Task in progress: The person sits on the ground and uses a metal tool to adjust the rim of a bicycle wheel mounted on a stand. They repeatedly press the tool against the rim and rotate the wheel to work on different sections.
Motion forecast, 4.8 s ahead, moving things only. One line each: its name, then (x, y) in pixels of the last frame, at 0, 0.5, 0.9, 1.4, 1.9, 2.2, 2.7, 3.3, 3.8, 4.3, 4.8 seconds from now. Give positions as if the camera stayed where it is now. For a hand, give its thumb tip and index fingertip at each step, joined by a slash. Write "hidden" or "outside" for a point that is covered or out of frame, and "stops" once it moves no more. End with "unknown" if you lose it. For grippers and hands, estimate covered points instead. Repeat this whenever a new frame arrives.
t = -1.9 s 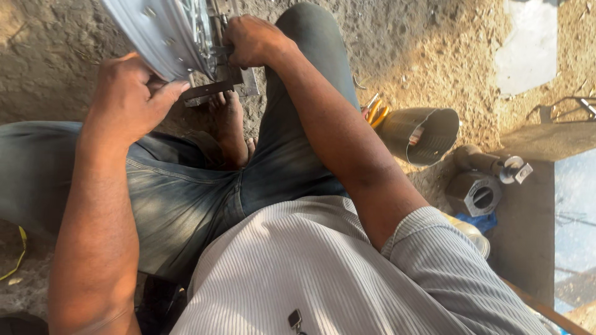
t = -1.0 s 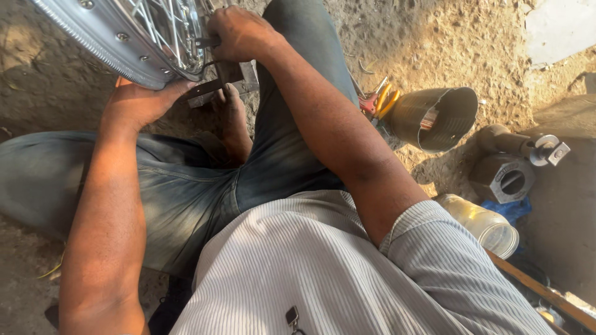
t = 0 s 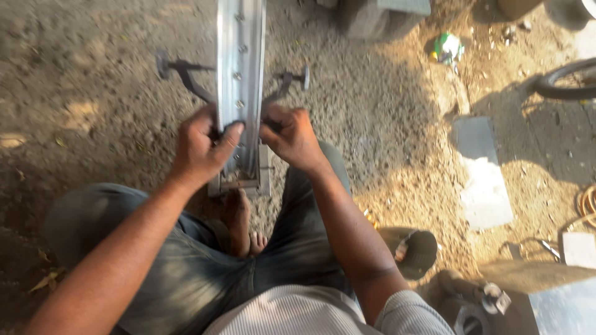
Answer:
silver spoked wheel: (240, 65) (240, 47) (235, 48) (231, 49) (234, 60) (232, 58) (232, 55) (240, 60) (234, 63) (237, 65) (237, 59)
small metal spoke wrench: (270, 123) (275, 115) (280, 109) (274, 107) (267, 106) (263, 105) (265, 117) (271, 130) (267, 134) (263, 138) (269, 148)
left hand: (239, 124)/(237, 116) (239, 132)/(236, 123) (232, 129)/(231, 127) (232, 122)/(227, 123) (226, 120)/(225, 119) (224, 123)/(223, 124) (226, 120)/(221, 117) (229, 123)/(231, 130) (227, 123)/(231, 128) stops
right hand: (259, 127)/(260, 122) (265, 71)/(263, 78) (263, 100)/(269, 107) (251, 129)/(246, 144) (247, 117)/(249, 115) (249, 117)/(249, 100) (250, 123)/(251, 115) (259, 131)/(260, 123) (244, 153)/(233, 152) (257, 140)/(254, 136) (251, 149)/(250, 143)

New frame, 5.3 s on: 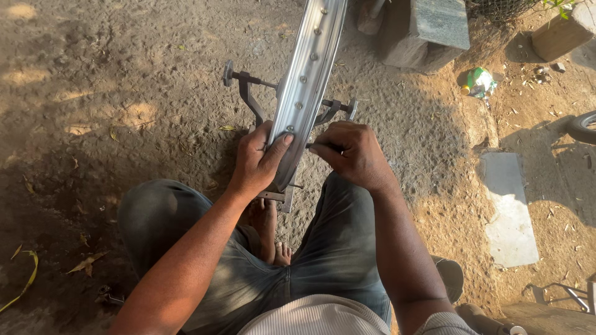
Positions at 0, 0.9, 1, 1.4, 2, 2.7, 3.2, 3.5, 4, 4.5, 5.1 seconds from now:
small metal spoke wrench: (321, 146) hidden hidden hidden hidden hidden hidden (330, 159) hidden hidden (332, 147)
left hand: (287, 142)/(288, 145) (297, 145)/(291, 137) (298, 146)/(293, 137) (295, 143)/(294, 134) (291, 140)/(292, 139) (290, 142)/(291, 144) (289, 146)/(290, 135) (290, 147)/(297, 136) (287, 148)/(293, 127) (291, 148)/(297, 129) (290, 145)/(289, 144)
right hand: (315, 151)/(321, 151) (314, 151)/(314, 151) (316, 150)/(317, 154) (327, 115)/(327, 139) (307, 157)/(306, 179) (303, 165)/(296, 184) (312, 156)/(316, 164) (313, 154)/(316, 158) (312, 155)/(311, 174) (335, 89)/(323, 84) (340, 142)/(343, 134)

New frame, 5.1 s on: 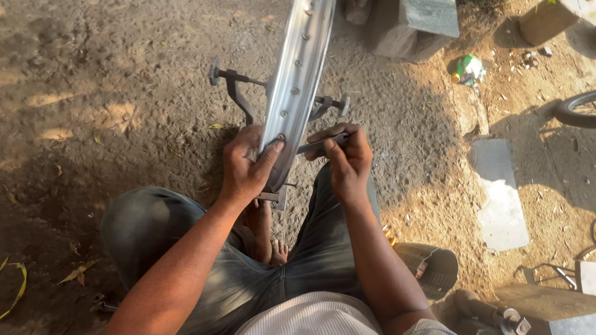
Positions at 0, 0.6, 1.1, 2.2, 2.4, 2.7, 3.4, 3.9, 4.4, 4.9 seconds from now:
silver spoked wheel: (296, 82) (296, 81) (297, 80) (291, 73) (291, 79) (288, 73) (292, 94) (291, 92) (294, 91) (288, 86)
small metal spoke wrench: (321, 143) (318, 140) (321, 136) hidden hidden (319, 135) (316, 147) (315, 154) (303, 156) (311, 143)
right hand: (329, 138)/(332, 130) (316, 140)/(320, 135) (313, 138)/(317, 132) (296, 150)/(285, 149) (295, 139)/(292, 139) (305, 140)/(308, 131) (305, 150)/(306, 153) (301, 153)/(304, 148) (299, 160)/(297, 148) (301, 145)/(306, 141)

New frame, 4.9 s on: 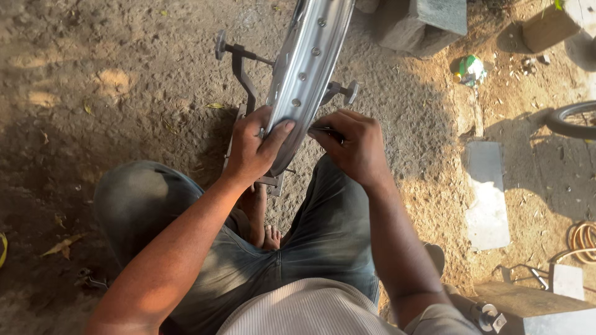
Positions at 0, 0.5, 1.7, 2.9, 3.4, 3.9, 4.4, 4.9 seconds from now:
silver spoked wheel: (305, 67) (309, 66) (310, 68) (312, 65) (308, 65) (310, 63) (314, 65) (316, 55)
right hand: (313, 132)/(318, 129) (305, 129)/(310, 128) (332, 116)/(329, 132) (314, 140)/(306, 150) (318, 138)/(307, 157) (329, 86)/(316, 94) (304, 155)/(295, 172) (324, 97)/(317, 108)

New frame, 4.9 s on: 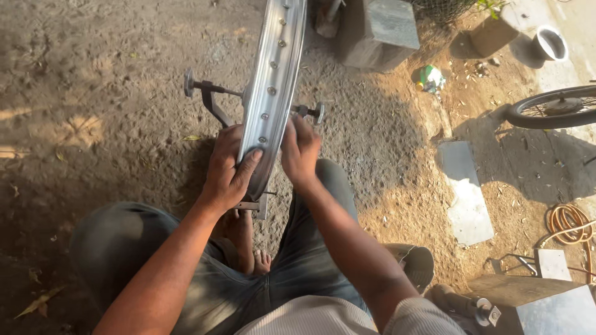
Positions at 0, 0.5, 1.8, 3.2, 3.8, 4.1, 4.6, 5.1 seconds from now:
silver spoked wheel: (272, 86) (274, 89) (274, 99) (269, 93) stops
left hand: (258, 151)/(259, 138) (260, 146)/(262, 139) (259, 150)/(258, 134) (266, 156)/(268, 145) (270, 152)/(269, 141) (269, 152)/(271, 149) (268, 155)/(265, 122) (271, 157)/(279, 133)
right hand: (286, 121)/(281, 131) (290, 130)/(286, 154) (280, 164)/(283, 165) (309, 143)/(306, 144) (309, 157)/(306, 154) (307, 152)/(303, 150) (290, 177)/(290, 173) (313, 147)/(314, 143)

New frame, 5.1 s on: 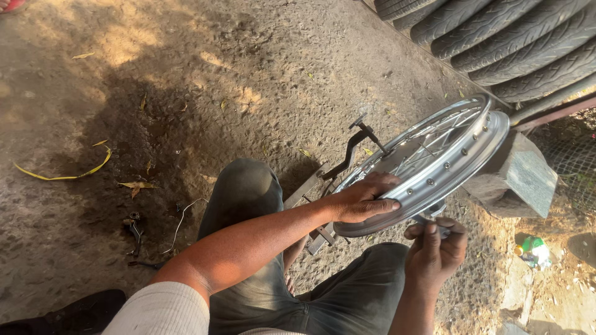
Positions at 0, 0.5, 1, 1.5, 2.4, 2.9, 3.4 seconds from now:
silver spoked wheel: (428, 163) (420, 160) (426, 163) (416, 164) (424, 158) stops
small metal spoke wrench: (430, 225) (410, 233) (391, 239) (407, 231) (436, 216) (413, 220) hidden
left hand: (394, 207)/(404, 195) (390, 197)/(399, 187) (393, 204)/(399, 189) (400, 197)/(399, 199) (398, 202)/(389, 185) (400, 200)/(390, 192) (398, 199)/(391, 192)
right hand: (433, 224)/(436, 222) (434, 175)/(436, 166) (394, 234)/(398, 236) (480, 201)/(462, 195) (425, 215)/(437, 210) (424, 223)/(429, 224) (414, 215)/(423, 215)

